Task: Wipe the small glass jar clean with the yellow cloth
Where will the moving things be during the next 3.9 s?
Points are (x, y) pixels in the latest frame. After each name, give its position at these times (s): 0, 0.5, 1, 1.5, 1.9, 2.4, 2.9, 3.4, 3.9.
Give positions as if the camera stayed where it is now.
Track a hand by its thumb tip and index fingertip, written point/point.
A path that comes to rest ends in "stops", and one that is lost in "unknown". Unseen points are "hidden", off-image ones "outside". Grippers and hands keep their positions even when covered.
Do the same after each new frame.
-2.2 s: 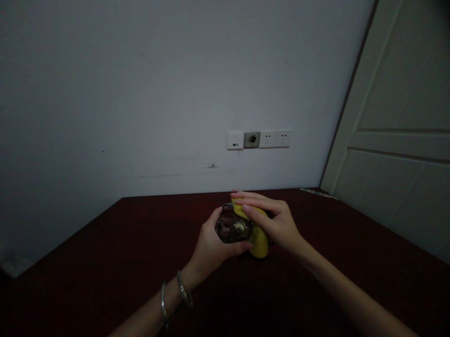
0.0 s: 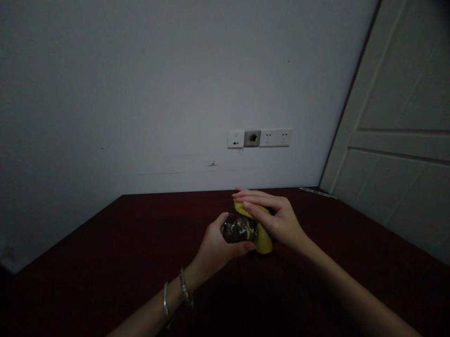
small clear glass jar: (238, 229) (231, 224) (230, 218) (232, 219) (239, 215) (235, 220) (234, 223) (232, 223) (229, 223)
yellow cloth with black backing: (258, 226) (252, 230) (250, 219) (247, 218) (255, 211) (251, 214) (253, 214) (249, 221) (247, 219)
left hand: (256, 245)/(241, 220) (250, 238)/(236, 216) (245, 232)/(236, 216) (241, 222)/(242, 218) (240, 240)/(247, 214) (250, 262)/(240, 206) (247, 255)/(237, 214) (247, 245)/(240, 213) (250, 247)/(239, 213)
right hand: (245, 206)/(236, 204) (243, 213)/(233, 208) (238, 227)/(232, 191) (233, 252)/(233, 189) (235, 238)/(240, 183) (231, 239)/(234, 187) (240, 238)/(232, 188) (246, 224)/(241, 216) (245, 228)/(237, 217)

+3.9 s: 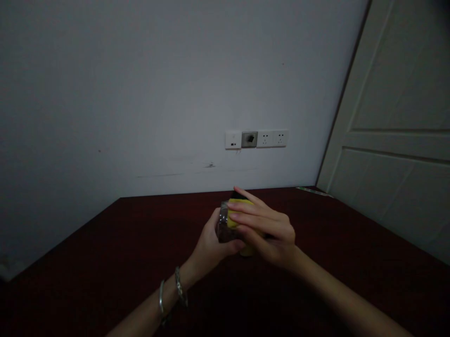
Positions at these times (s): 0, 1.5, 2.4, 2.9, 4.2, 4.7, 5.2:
small clear glass jar: (226, 223) (236, 228) (224, 227) (232, 220) (229, 222) (223, 217) (227, 224)
yellow cloth with black backing: (242, 218) (254, 223) (242, 220) (253, 219) (248, 218) (240, 223) (244, 225)
left hand: (246, 246)/(236, 213) (255, 250)/(240, 217) (250, 239)/(242, 219) (243, 234)/(243, 221) (239, 256)/(235, 210) (237, 240)/(226, 206) (242, 243)/(226, 208)
right hand: (240, 227)/(232, 216) (242, 207)/(231, 199) (241, 233)/(228, 226) (240, 225)/(230, 193) (229, 233)/(228, 187) (238, 221)/(225, 203) (237, 208)/(227, 199)

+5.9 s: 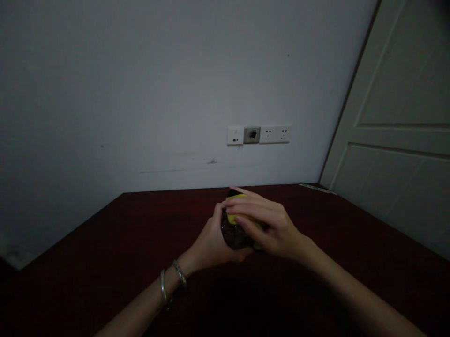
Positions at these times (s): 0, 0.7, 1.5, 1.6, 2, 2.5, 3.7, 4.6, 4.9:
small clear glass jar: (234, 231) (232, 228) (224, 225) (223, 224) (232, 219) (228, 214) (229, 192) (237, 208) (238, 211)
yellow cloth with black backing: (239, 213) (237, 210) (237, 211) (236, 212) (250, 218) (247, 219) (264, 199) (262, 201) (261, 202)
right hand: (240, 223)/(224, 215) (240, 221)/(223, 216) (241, 239)/(220, 238) (240, 235)/(222, 234) (242, 205)/(232, 201) (241, 203)/(231, 198) (266, 173)/(258, 170) (258, 187)/(247, 179) (253, 196)/(244, 185)

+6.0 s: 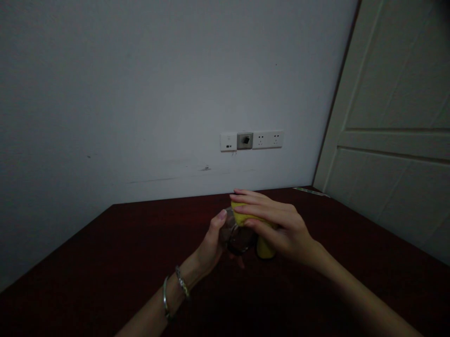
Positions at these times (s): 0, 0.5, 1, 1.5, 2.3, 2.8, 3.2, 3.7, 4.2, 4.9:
small clear glass jar: (237, 232) (235, 230) (233, 230) (230, 228) (225, 225) (220, 220) (220, 218) (222, 213) (226, 223) (234, 239)
yellow cloth with black backing: (257, 226) (259, 226) (261, 228) (261, 229) (260, 229) (252, 224) (241, 218) (236, 222) (238, 216) (263, 239)
left hand: (225, 210)/(244, 227) (219, 208)/(245, 230) (214, 206)/(244, 232) (211, 206)/(247, 235) (210, 205)/(253, 237) (207, 203)/(242, 224) (207, 203)/(239, 220) (211, 201)/(244, 206) unknown
right hand: (248, 225)/(233, 210) (247, 214)/(235, 203) (246, 210)/(234, 200) (245, 210)/(234, 200) (249, 219)/(240, 205) (249, 233)/(242, 223) (245, 247)/(227, 243) (240, 253)/(223, 246) (241, 249)/(219, 241) (252, 231)/(244, 221)

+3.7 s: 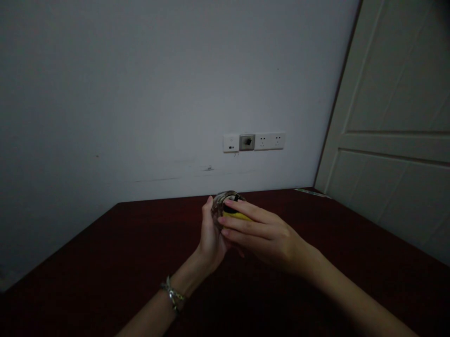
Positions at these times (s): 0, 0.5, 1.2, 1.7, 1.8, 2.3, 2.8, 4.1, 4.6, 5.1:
small clear glass jar: (224, 208) (228, 217) (235, 231) (223, 217) (219, 215) (220, 212) (226, 206) (221, 213) (227, 205) (233, 231)
yellow cloth with black backing: (236, 214) (238, 209) (260, 227) (252, 220) (250, 216) (238, 213) (235, 215) (240, 207) (238, 210) (240, 202)
right hand: (239, 241)/(224, 235) (240, 237)/(221, 230) (250, 222)/(243, 212) (247, 219)/(241, 209) (247, 223)/(240, 213) (244, 238)/(227, 236) (233, 241)/(217, 232) (240, 229)/(228, 219) (233, 243)/(217, 233) (241, 225)/(228, 214)

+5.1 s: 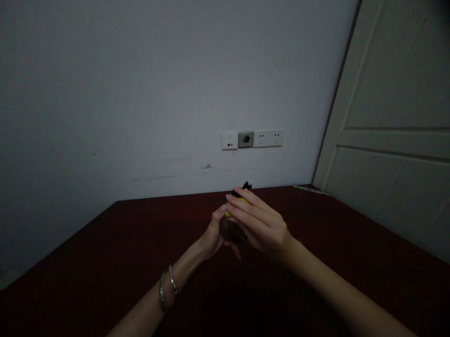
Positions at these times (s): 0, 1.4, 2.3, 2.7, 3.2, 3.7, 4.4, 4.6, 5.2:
small clear glass jar: (231, 227) (220, 204) (226, 217) (222, 206) (224, 212) (224, 208) (223, 203) (227, 220) (224, 201)
yellow cloth with black backing: (238, 198) (234, 207) (238, 198) (235, 206) (238, 197) (236, 204) (237, 204) (238, 195) (238, 201)
left hand: (224, 204)/(243, 218) (209, 194)/(229, 207) (212, 199)/(230, 224) (213, 198)/(228, 210) (214, 197)/(230, 222) (219, 203)/(239, 220) (216, 196)/(238, 214) (219, 198)/(234, 225) (218, 194)/(234, 215)
right hand: (239, 221)/(226, 210) (229, 238)/(216, 230) (238, 220)/(224, 210) (225, 231)/(213, 222) (236, 218)/(225, 206) (226, 232)/(213, 221) (228, 232)/(216, 222) (236, 220)/(221, 210) (228, 229)/(217, 218)

